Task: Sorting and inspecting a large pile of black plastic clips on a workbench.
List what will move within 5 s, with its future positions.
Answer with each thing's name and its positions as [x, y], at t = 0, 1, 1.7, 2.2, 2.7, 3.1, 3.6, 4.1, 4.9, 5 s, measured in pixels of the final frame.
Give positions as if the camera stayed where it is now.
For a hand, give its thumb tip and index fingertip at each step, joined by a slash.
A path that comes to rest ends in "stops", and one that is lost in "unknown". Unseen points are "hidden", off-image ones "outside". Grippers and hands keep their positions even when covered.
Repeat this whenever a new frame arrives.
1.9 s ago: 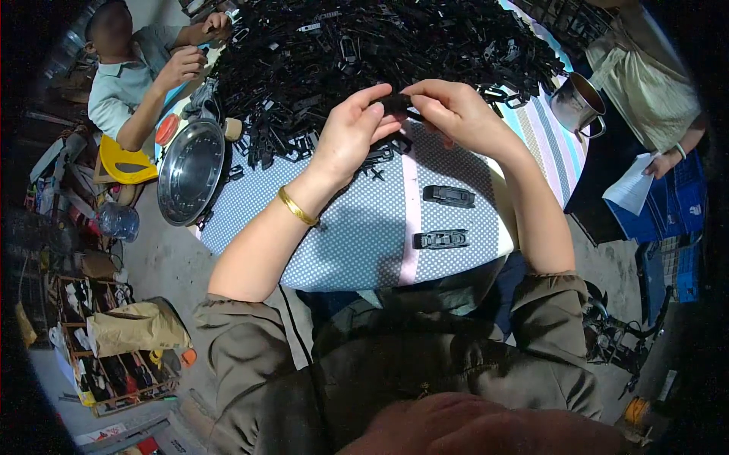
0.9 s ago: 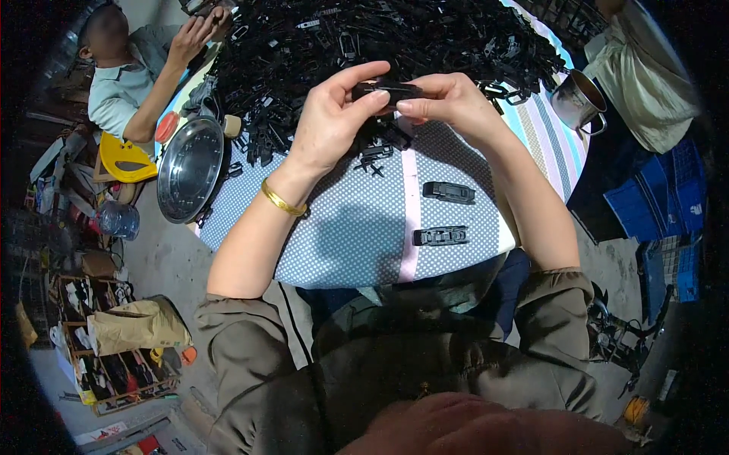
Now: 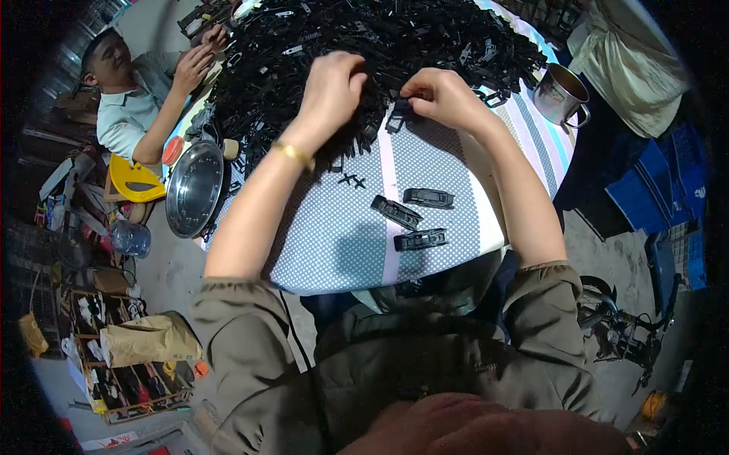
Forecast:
black plastic clip: hidden [369, 105] [362, 115] [359, 110] [357, 100] [366, 103] [369, 111] [365, 111] [405, 195] [409, 205]
left hand: [361, 74]/[359, 59] [352, 102]/[365, 94] [352, 107]/[364, 100] [349, 103]/[364, 94] [329, 94]/[342, 88] [346, 107]/[355, 94] [362, 120]/[366, 103] [366, 118]/[363, 98] [414, 197]/[430, 182] [410, 178]/[423, 164]
right hand: [413, 101]/[407, 91] [395, 109]/[382, 99] [390, 126]/[373, 113] [385, 121]/[371, 109] [407, 123]/[386, 114] [398, 90]/[394, 85] [381, 100]/[378, 90] [378, 108]/[378, 88] [457, 100]/[450, 87] [458, 107]/[452, 96]

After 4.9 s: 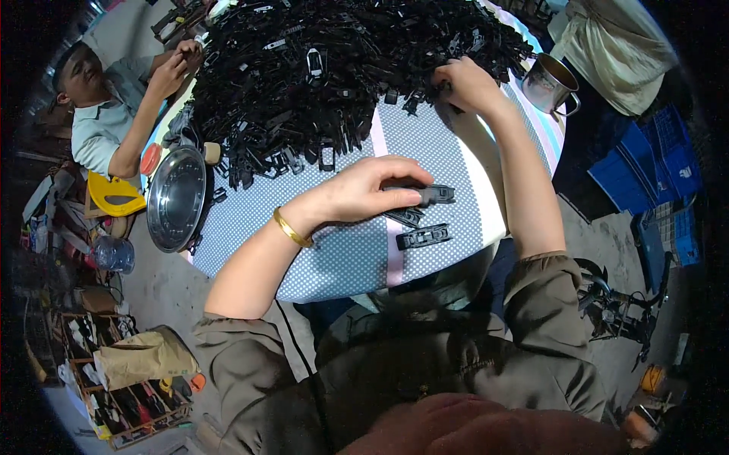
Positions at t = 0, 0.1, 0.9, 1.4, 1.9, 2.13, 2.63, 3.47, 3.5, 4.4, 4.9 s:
black plastic clip: hidden hidden [385, 123] [388, 125] [372, 116] [368, 119] [366, 119] [371, 112] [371, 110] [365, 113] [369, 109]
left hand: [414, 193]/[429, 177] [409, 173]/[421, 159] [387, 133]/[387, 112] [383, 127]/[387, 118] [352, 112]/[367, 106] [351, 111]/[371, 105] [354, 112]/[369, 105] [351, 110]/[359, 100] [350, 110]/[358, 101] [358, 115]/[363, 99] [371, 116]/[370, 96]
right hand: [447, 92]/[439, 79] [448, 99]/[441, 88] [383, 49]/[383, 40] [391, 60]/[393, 48] [378, 116]/[372, 98] [378, 122]/[371, 107] [380, 127]/[371, 114] [452, 108]/[457, 94] [447, 105]/[447, 90] [377, 115]/[384, 102] [374, 111]/[379, 96]

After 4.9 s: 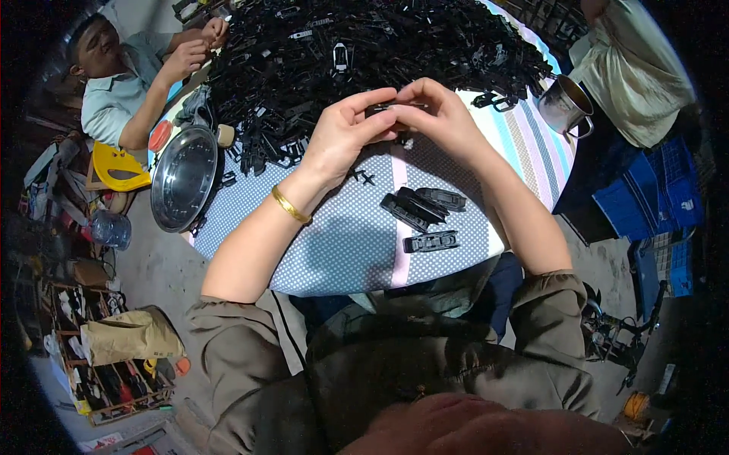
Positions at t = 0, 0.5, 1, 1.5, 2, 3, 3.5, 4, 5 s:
black plastic clip: [393, 109] [403, 118] [424, 180] stops
black plastic clip: hidden hidden [398, 63] [360, 106] [368, 97] [377, 117] [391, 121] [400, 121] [394, 121]
left hand: [394, 116]/[393, 96] [393, 118]/[398, 98] [400, 126]/[402, 106] [347, 84]/[355, 82] [360, 108]/[361, 86] [383, 117]/[387, 102] [379, 114]/[388, 106] [374, 116]/[386, 111] [387, 118]/[390, 104]
right hand: [396, 111]/[402, 98] [419, 95]/[404, 93] [412, 72]/[413, 65] [416, 129]/[403, 123] [414, 102]/[410, 101] [396, 120]/[395, 111] [492, 89]/[482, 81] [431, 108]/[433, 93] [397, 134]/[385, 102]

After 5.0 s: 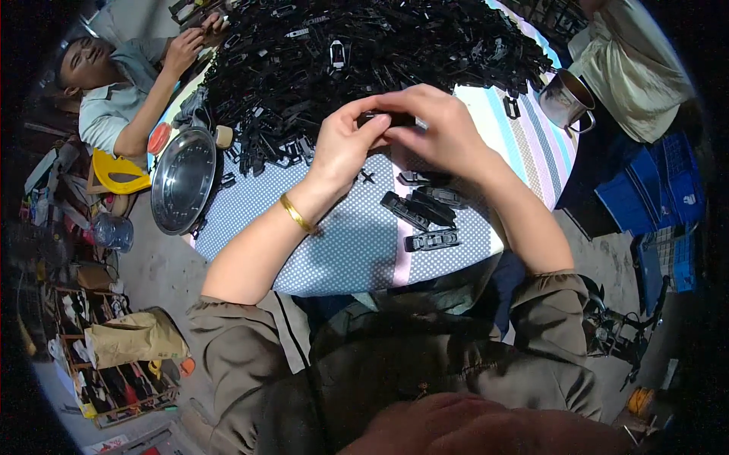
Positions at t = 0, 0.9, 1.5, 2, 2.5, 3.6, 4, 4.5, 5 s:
black plastic clip: [393, 118] [441, 197] stops
black plastic clip: hidden hidden hidden hidden [359, 82] [372, 102] [372, 103] [342, 75] [327, 67]
left hand: [386, 116]/[389, 102] [433, 198]/[446, 181] [379, 115]/[380, 96] [374, 105]/[375, 85] [365, 89]/[364, 76] [375, 110]/[375, 89] [377, 103]/[385, 86] [318, 74]/[332, 65] [300, 69]/[315, 59]
right hand: [396, 132]/[383, 100] [460, 50]/[445, 35] [413, 66]/[414, 57] [418, 131]/[415, 112] [414, 134]/[407, 116] [397, 100]/[390, 88] [392, 108]/[392, 93] [378, 114]/[383, 95] [381, 121]/[384, 106]

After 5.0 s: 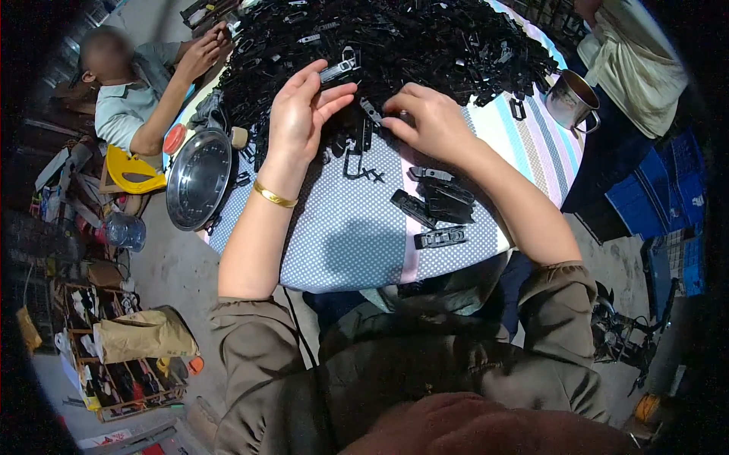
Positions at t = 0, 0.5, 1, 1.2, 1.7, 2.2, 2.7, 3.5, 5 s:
black plastic clip: [338, 71] [355, 78] [390, 103] [392, 104] [384, 99] [446, 183] [457, 212] stops
black plastic clip: hidden hidden hidden hidden [424, 138] [430, 135] [392, 121] [396, 124] [386, 107]
left hand: [312, 72]/[326, 64] [329, 74]/[344, 67] [367, 98]/[379, 89] [369, 102]/[382, 90] [381, 102]/[380, 79] [439, 191]/[456, 172] [394, 128]/[395, 110] [391, 119]/[399, 112] [377, 107]/[387, 98]
right hand: [391, 123]/[393, 109] [397, 112]/[398, 98] [400, 113]/[397, 89] [404, 112]/[398, 88] [396, 111]/[388, 96] [444, 141]/[424, 122] [411, 109]/[410, 114] [459, 90]/[462, 86] [413, 104]/[404, 94]

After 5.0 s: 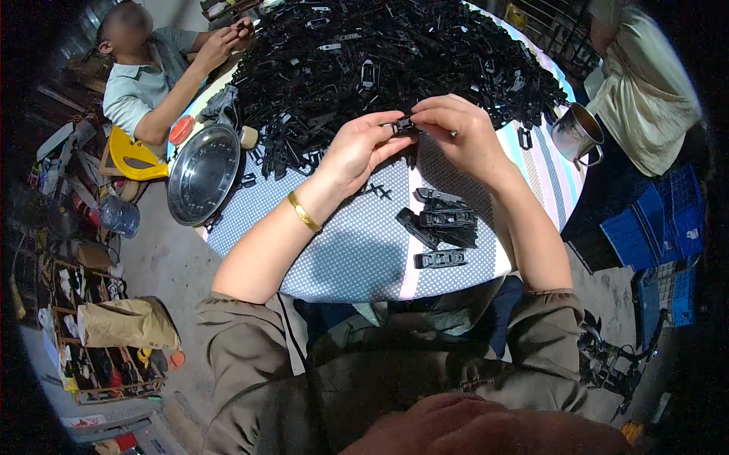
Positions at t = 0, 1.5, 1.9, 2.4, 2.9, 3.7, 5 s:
black plastic clip: [402, 126] [367, 93] [402, 115] [407, 123] [407, 117] [449, 221] [449, 221]
black rectangular plastic loop: hidden [364, 178] [415, 111] [411, 123] [411, 117] hidden hidden
left hand: [391, 125]/[402, 116] [347, 88]/[359, 81] [379, 108]/[395, 103] [390, 119]/[392, 109] [396, 117]/[399, 95] [441, 195]/[455, 172] [399, 112]/[400, 95]
right hand: [427, 125]/[420, 115] [383, 178]/[375, 175] [418, 123]/[411, 90] [412, 135]/[404, 111] [417, 124]/[406, 106] [485, 81]/[480, 74] [437, 103]/[431, 91]

